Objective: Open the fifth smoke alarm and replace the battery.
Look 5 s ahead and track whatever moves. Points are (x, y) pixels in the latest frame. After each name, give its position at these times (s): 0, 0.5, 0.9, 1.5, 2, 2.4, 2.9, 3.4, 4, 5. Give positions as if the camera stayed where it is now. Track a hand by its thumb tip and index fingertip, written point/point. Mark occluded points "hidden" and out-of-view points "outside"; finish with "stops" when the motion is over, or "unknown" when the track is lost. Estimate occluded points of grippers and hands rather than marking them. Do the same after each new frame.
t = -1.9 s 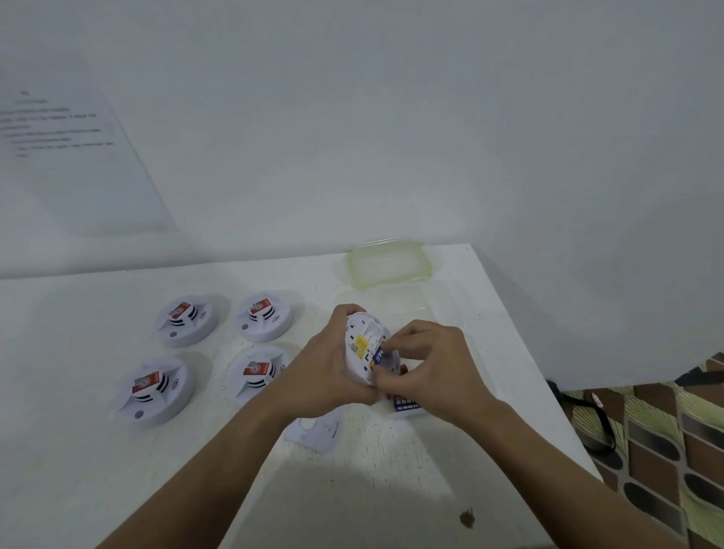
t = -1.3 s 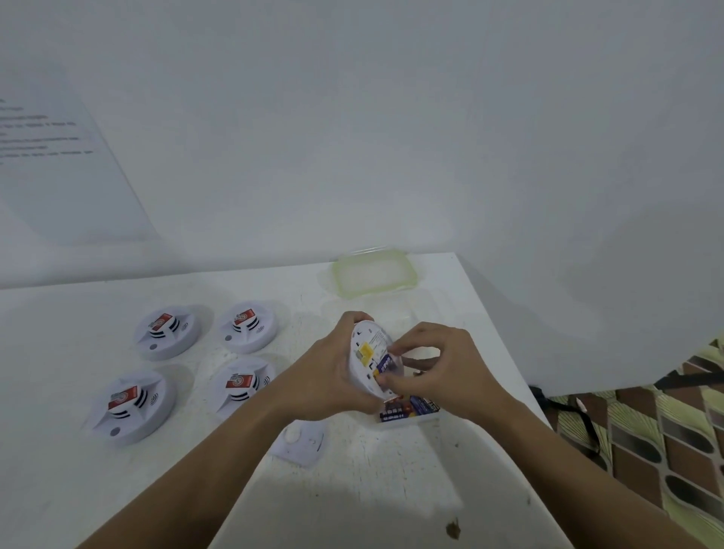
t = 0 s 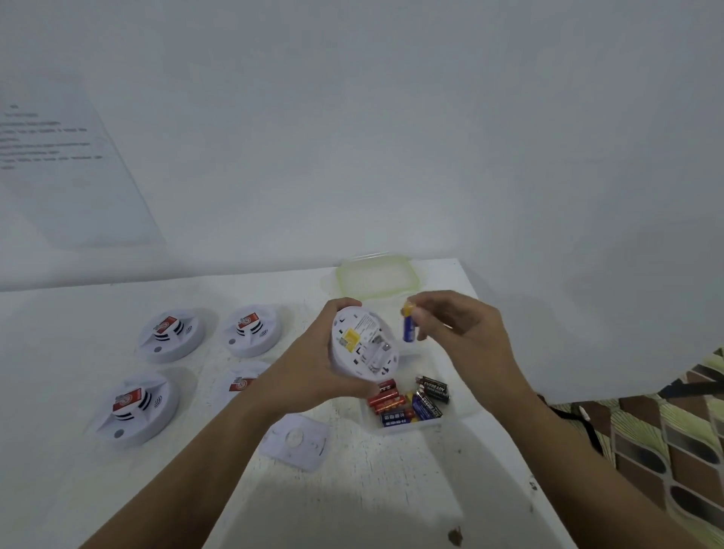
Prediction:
white round smoke alarm: (364, 344) (358, 360) (357, 362) (303, 337) (295, 325) (300, 326) (321, 318) (337, 319) (334, 323) (341, 308)
blue and yellow battery: (408, 324) (422, 394) (420, 407) stops
red battery: hidden hidden hidden hidden (372, 355) (363, 352) (365, 277) (361, 324) (353, 331) (358, 322)
left hand: (378, 391)/(368, 312) (373, 405)/(361, 325) (371, 411)/(361, 327) (320, 383)/(301, 307) (310, 368)/(295, 294) (317, 369)/(298, 294) (349, 361)/(316, 283) (370, 363)/(330, 281) (366, 365)/(328, 286) (367, 348)/(332, 267)
right hand: (416, 315)/(412, 305) (427, 375)/(421, 379) (432, 389)/(421, 389) (400, 317)/(391, 320) (371, 338)/(380, 357) (366, 348)/(361, 350) (371, 269)/(365, 262) (363, 312)/(361, 301) (361, 311)/(354, 336) (360, 302)/(375, 291)

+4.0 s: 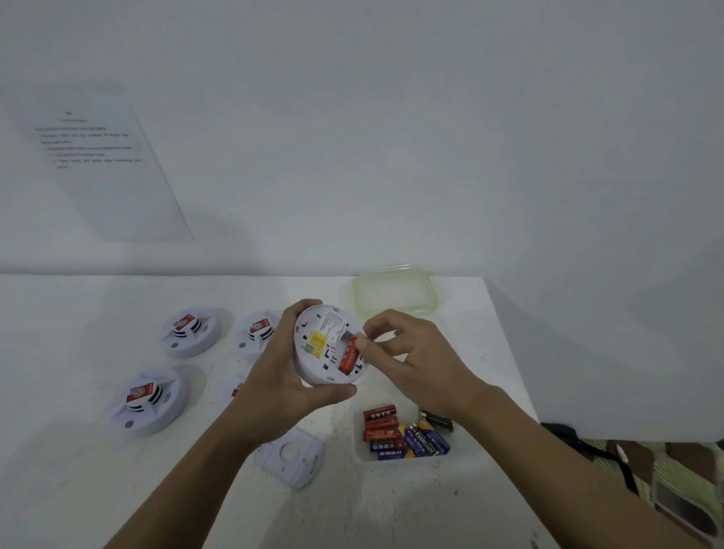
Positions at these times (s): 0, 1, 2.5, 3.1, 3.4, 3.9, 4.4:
white round smoke alarm: (330, 346) (339, 331) (334, 335) (333, 343) (327, 338) (340, 340) (339, 344)
blue and yellow battery: hidden hidden (390, 303) (355, 337) (335, 343) (351, 344) (351, 347)
left hand: (357, 394)/(328, 307) (361, 376)/(334, 288) (355, 378)/(329, 301) (360, 387)/(334, 309) (354, 378)/(329, 302) (359, 386)/(343, 304) (357, 394)/(341, 302)
right hand: (359, 336)/(352, 359) (361, 325)/(379, 315) (395, 306)/(383, 284) (357, 340)/(357, 333) (337, 347)/(330, 335) (341, 359)/(350, 307) (339, 354)/(362, 315)

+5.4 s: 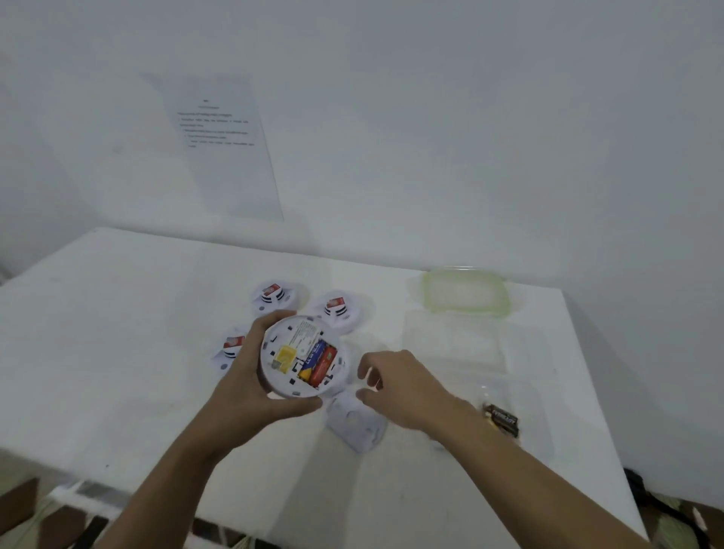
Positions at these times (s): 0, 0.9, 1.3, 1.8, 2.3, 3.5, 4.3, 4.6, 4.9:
white round smoke alarm: (303, 358) (240, 333) (248, 316) (254, 306) (258, 298) (260, 289) (269, 293) (267, 281) (260, 291)
red battery: (322, 366) (255, 343) hidden hidden hidden hidden hidden hidden hidden
blue and yellow battery: (312, 360) (248, 337) hidden hidden hidden hidden hidden hidden hidden
white mounting plate: (355, 421) (271, 313) (245, 309) (252, 301) (256, 293) (254, 284) (266, 288) (271, 281) hidden
left hand: (320, 409)/(300, 319) (245, 376)/(248, 299) (267, 357)/(270, 296) (258, 339)/(265, 280) (265, 335)/(268, 269) (267, 322)/(269, 255) (282, 329)/(279, 260) (279, 321)/(271, 247) (271, 330)/(273, 256)
right hand: (356, 390)/(359, 376) (269, 308)/(271, 314) (232, 316)/(254, 295) (236, 310)/(251, 291) (250, 315)/(264, 284) (242, 293)/(249, 275) (247, 288)/(277, 269) (272, 264)/(279, 257) (260, 265)/(274, 262)

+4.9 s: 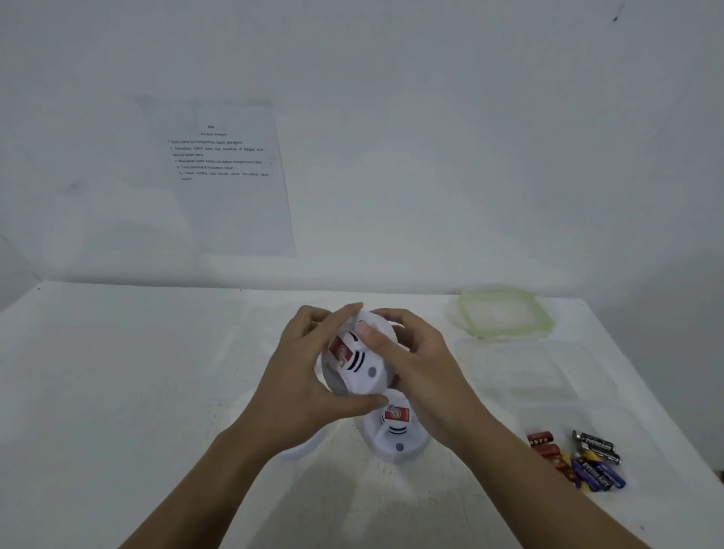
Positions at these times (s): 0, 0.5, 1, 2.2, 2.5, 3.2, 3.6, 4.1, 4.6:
white round smoke alarm: (361, 354) (346, 375) (348, 403) (151, 376) (106, 368) (92, 366) (98, 357) (102, 354) (109, 355)
left hand: (388, 402)/(363, 309) (349, 398)/(337, 337) (322, 392)/(332, 357) (181, 407)/(183, 344) (138, 400)/(147, 340) (128, 395)/(140, 339) (132, 386)/(142, 333) (132, 378)/(144, 327) (136, 377)/(144, 329)
right hand: (365, 325)/(363, 316) (378, 344)/(362, 337) (373, 380)/(368, 350) (197, 410)/(208, 345) (162, 399)/(176, 342) (148, 390)/(162, 340) (154, 381)/(163, 333) (154, 377)/(167, 331) (160, 379)/(172, 331)

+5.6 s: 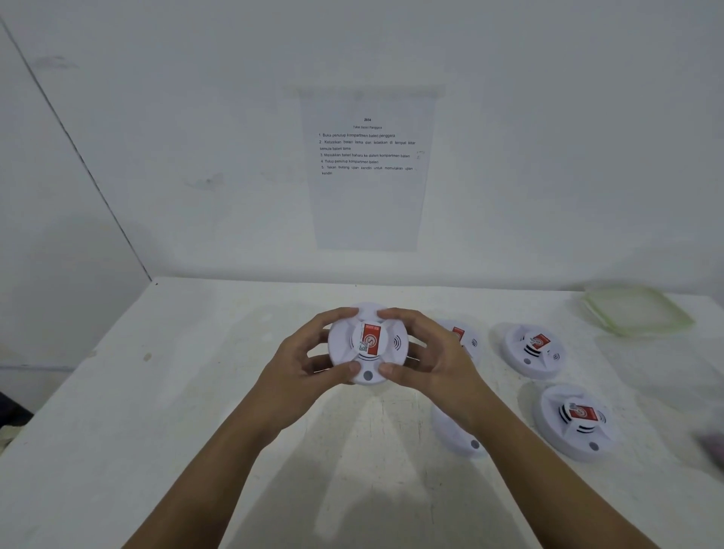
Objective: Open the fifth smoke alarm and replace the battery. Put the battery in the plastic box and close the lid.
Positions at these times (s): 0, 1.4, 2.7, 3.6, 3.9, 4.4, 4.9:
white round smoke alarm: (369, 344) (360, 381) (342, 376) stops
large clear lid with green rim: (636, 310) (636, 310) (636, 310) (640, 310) (642, 311) (674, 273) outside
left hand: (358, 365)/(356, 316) (354, 387)/(354, 355) (691, 381)/(709, 372) (610, 318)/(594, 303) (608, 323)/(579, 298) (627, 289)/(616, 261) outside
right hand: (380, 365)/(381, 320) (365, 389)/(366, 356) outside (690, 322)/(690, 308) (697, 322)/(693, 312) outside outside

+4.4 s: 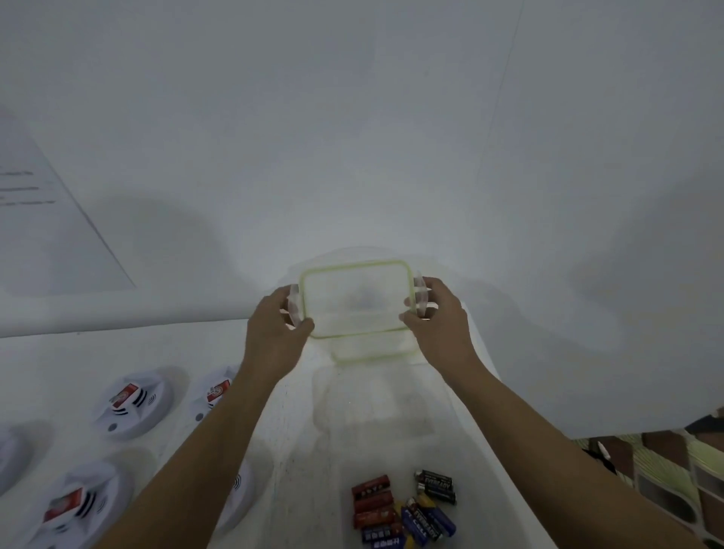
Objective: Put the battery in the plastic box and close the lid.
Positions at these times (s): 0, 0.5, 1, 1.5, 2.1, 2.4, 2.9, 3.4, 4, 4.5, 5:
large clear lid with green rim: (358, 298) (383, 397) (401, 490) (404, 519) outside (405, 546) (402, 545) outside (393, 545) (401, 538) (401, 538)
left hand: (309, 320)/(301, 289) (293, 433)/(305, 415) (343, 530)/(333, 488) (346, 537)/(341, 505) (347, 546)/(369, 501) (345, 534)/(366, 511) (352, 528)/(366, 513) outside outside (343, 472)/(344, 444) (346, 336)/(328, 322)
right hand: (409, 314)/(410, 286) (471, 393)/(461, 383) (470, 471)/(467, 449) (477, 496)/(461, 459) (468, 533)/(423, 498) (443, 511)/(420, 500) (426, 513)/(424, 507) outside/(404, 544) outside/(400, 542) (443, 407)/(441, 415) (404, 325)/(418, 312)

